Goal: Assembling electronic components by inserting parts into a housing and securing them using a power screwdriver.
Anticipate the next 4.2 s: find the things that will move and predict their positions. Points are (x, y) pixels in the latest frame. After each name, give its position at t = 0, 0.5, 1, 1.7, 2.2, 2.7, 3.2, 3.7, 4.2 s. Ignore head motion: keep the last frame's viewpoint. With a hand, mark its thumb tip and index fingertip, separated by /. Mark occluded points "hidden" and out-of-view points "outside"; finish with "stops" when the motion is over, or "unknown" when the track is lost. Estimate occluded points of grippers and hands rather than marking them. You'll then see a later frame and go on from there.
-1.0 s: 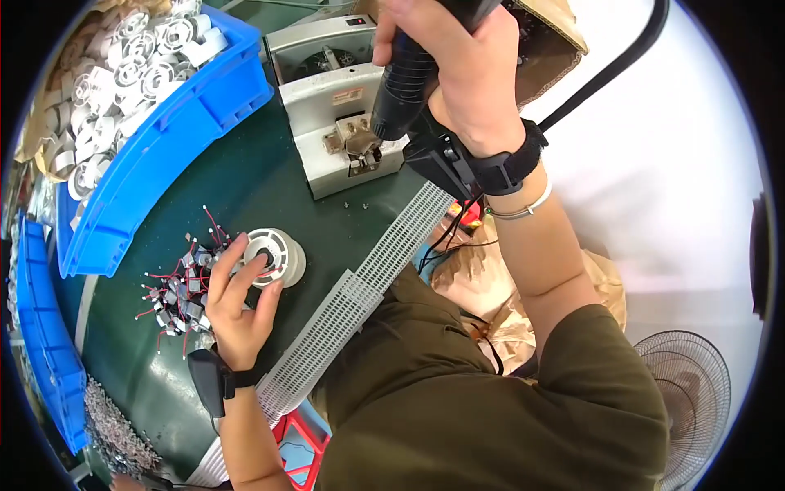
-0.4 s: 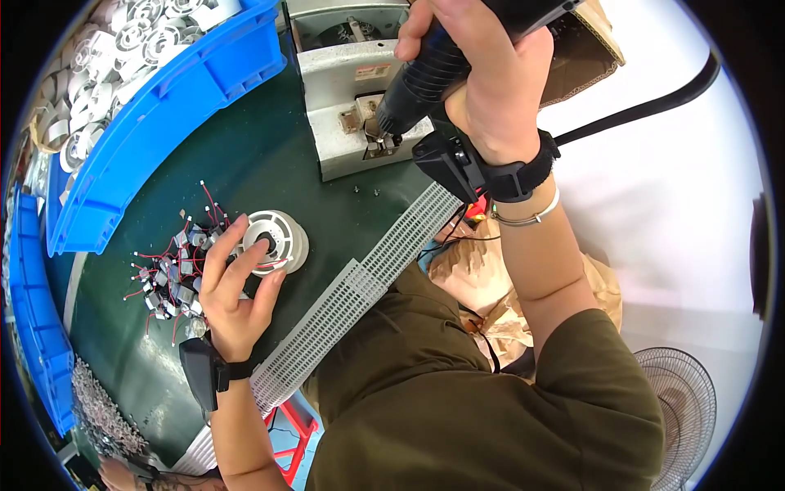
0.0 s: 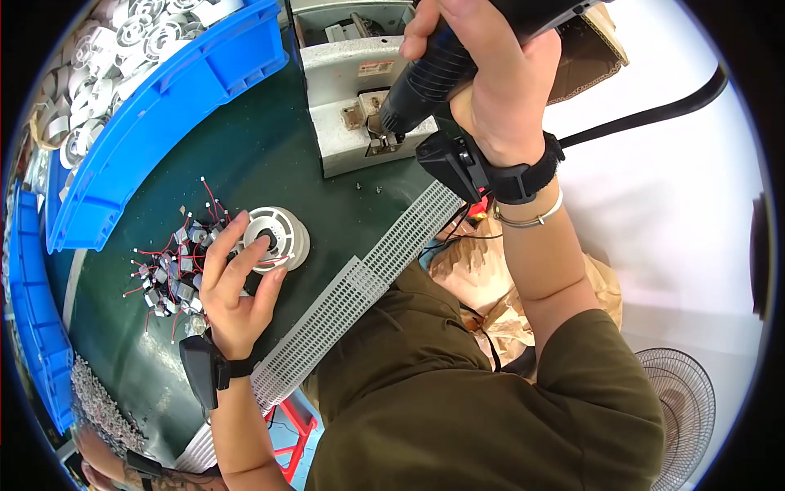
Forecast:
black power screwdriver: (451, 56) (417, 87) (231, 138) (218, 154) (218, 157) (222, 161) (239, 154) (93, 127) outside
round white plastic housing with motor: (270, 238) (276, 233) (278, 232) (279, 231) (280, 231) (281, 232) (281, 232) (282, 233) (96, 274)
left hand: (275, 267)/(262, 241) (292, 259)/(272, 237) stops
right hand: outside outside (134, 53)/(156, 25) (111, 67)/(157, 45) (112, 59)/(151, 53) (130, 52)/(171, 62) (157, 48)/(168, 48) (137, 152)/(144, 101) (197, 12)/outside

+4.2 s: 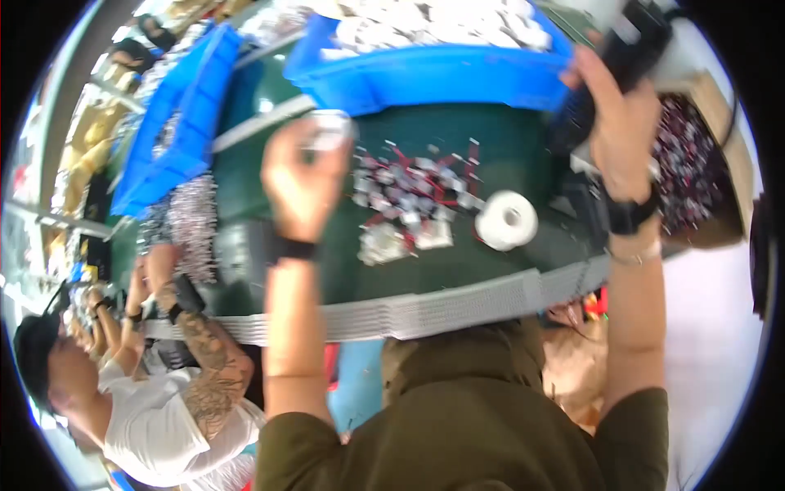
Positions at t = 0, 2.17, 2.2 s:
black power screwdriver: (610, 74) (570, 5) (570, 5)
left hand: (346, 151)/(320, 131) (366, 30)/(342, 42) (367, 29)/(341, 39)
right hand: (574, 59)/(583, 44) (505, 219)/(496, 185) (508, 220)/(500, 185)

